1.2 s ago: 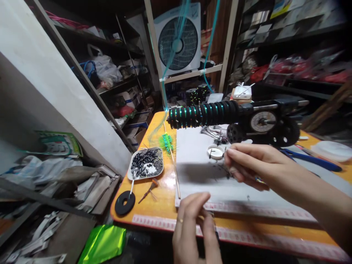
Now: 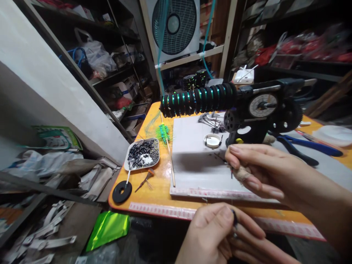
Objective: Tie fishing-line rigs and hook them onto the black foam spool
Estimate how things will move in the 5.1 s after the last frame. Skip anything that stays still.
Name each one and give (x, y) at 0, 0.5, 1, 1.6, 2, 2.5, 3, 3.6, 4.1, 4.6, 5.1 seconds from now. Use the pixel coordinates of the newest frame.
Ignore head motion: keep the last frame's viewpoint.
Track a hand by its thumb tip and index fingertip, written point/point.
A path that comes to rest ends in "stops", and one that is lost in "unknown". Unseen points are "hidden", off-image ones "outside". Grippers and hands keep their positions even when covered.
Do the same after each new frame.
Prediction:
thin fishing-line rig with small beads and swivel: (232, 185) (231, 181) (229, 159) (224, 172) (224, 179) (223, 182) (227, 172) (233, 155) (226, 171) (224, 162) (221, 156)
left hand: (229, 206)/(261, 234) (230, 200)/(254, 199) (226, 158)/(239, 176) (223, 182)/(254, 198) (222, 195)/(251, 227) (217, 202)/(255, 236) (231, 192)/(236, 175) (236, 155)/(243, 170) (231, 185)/(243, 194) (219, 170)/(231, 182) (215, 173)/(224, 185)
right hand: (228, 149)/(232, 168) (226, 151)/(219, 168) unknown

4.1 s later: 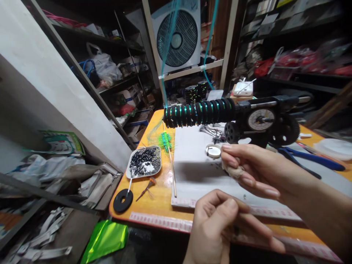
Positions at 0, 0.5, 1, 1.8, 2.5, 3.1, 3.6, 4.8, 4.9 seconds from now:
thin fishing-line rig with small beads and swivel: (228, 183) (225, 174) (223, 168) (234, 170) (235, 192) (233, 186) (232, 171) (232, 199) (232, 199)
left hand: (232, 198)/(245, 208) (220, 182)/(233, 195) (217, 185)/(225, 197) (243, 176)/(246, 171) (229, 213)/(262, 252) (237, 210)/(255, 200) (232, 173)/(241, 186) (217, 215)/(242, 237) (217, 216)/(243, 239)
right hand: (222, 146)/(234, 167) (222, 148)/(235, 170) (225, 141)/(213, 139) (230, 146)/(232, 165) (227, 154)/(238, 174) (230, 159)/(219, 171) unknown

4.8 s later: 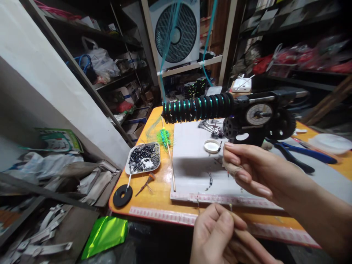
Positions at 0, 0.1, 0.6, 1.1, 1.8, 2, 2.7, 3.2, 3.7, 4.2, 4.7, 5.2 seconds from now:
thin fishing-line rig with small beads and swivel: (229, 191) (229, 191) (234, 194) (234, 172) (228, 176) (228, 179) (221, 212) (223, 210) (212, 182) (220, 146) (226, 142) (227, 165)
left hand: (215, 207)/(239, 227) (215, 208)/(239, 228) (221, 212)/(243, 232) (232, 180)/(227, 163) (232, 189)/(238, 203) (228, 194)/(242, 205) (208, 208)/(220, 212) (213, 207)/(214, 210) (218, 209)/(200, 184) (218, 172)/(214, 157) (232, 147)/(249, 171) (234, 174)/(267, 195)
right hand: (223, 144)/(234, 164) (223, 144)/(235, 164) (225, 142)/(239, 163) (238, 147)/(224, 168) unknown

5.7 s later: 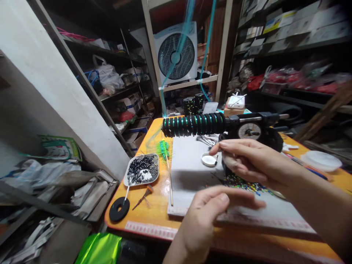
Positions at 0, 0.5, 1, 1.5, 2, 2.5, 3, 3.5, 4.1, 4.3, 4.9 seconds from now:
thin fishing-line rig with small beads and swivel: (223, 176) (215, 147) (217, 148) (220, 170) (221, 180) (223, 185) (222, 178) (224, 132) (218, 143) (218, 147) (221, 169)
left hand: (229, 190)/(249, 192) (213, 145)/(228, 153) (225, 148)/(231, 162) (220, 174)/(236, 196) (217, 189)/(241, 207) (216, 198)/(244, 219) (224, 190)/(238, 194) (223, 132)/(224, 129) (223, 140)/(232, 152) (220, 147)/(229, 159) (221, 179)/(235, 195)
right hand: (217, 143)/(209, 155) (218, 134)/(204, 141) (212, 130)/(217, 142) (211, 133)/(220, 145) (211, 134)/(220, 146) (214, 133)/(222, 145) (215, 128)/(217, 142) (222, 122)/(208, 135) (219, 131)/(203, 137) (217, 133)/(205, 141) (215, 133)/(211, 145)

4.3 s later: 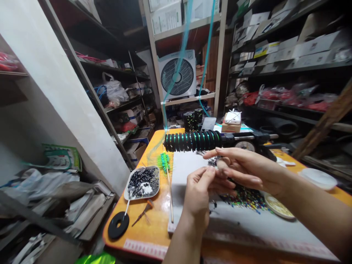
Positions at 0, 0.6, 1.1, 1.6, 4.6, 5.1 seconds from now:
thin fishing-line rig with small beads and swivel: (216, 164) (219, 185) (221, 192) (215, 176) outside outside
left hand: (217, 164)/(226, 176) (219, 196)/(234, 213) (218, 201)/(236, 219) (211, 197)/(207, 185) outside (237, 263)/outside
right hand: (214, 151)/(204, 158) (213, 151)/(209, 161) (212, 153)/(208, 162) (214, 163)/(216, 168) (238, 232)/(229, 241) unknown

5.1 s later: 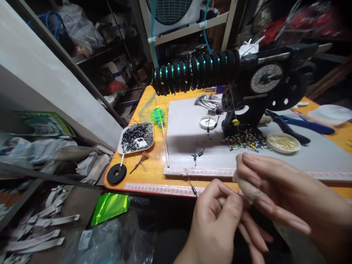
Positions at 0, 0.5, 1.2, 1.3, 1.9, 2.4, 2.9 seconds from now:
thin fishing-line rig with small beads and swivel: (241, 192) (241, 205) (240, 213) (241, 214) (241, 211) (240, 187) (253, 194)
left hand: (234, 192)/(244, 208) (226, 209)/(249, 227) (222, 220)/(239, 238) (221, 220)/(236, 239) (227, 217)/(243, 226) (243, 197)/(232, 170) (249, 197)/(255, 211)

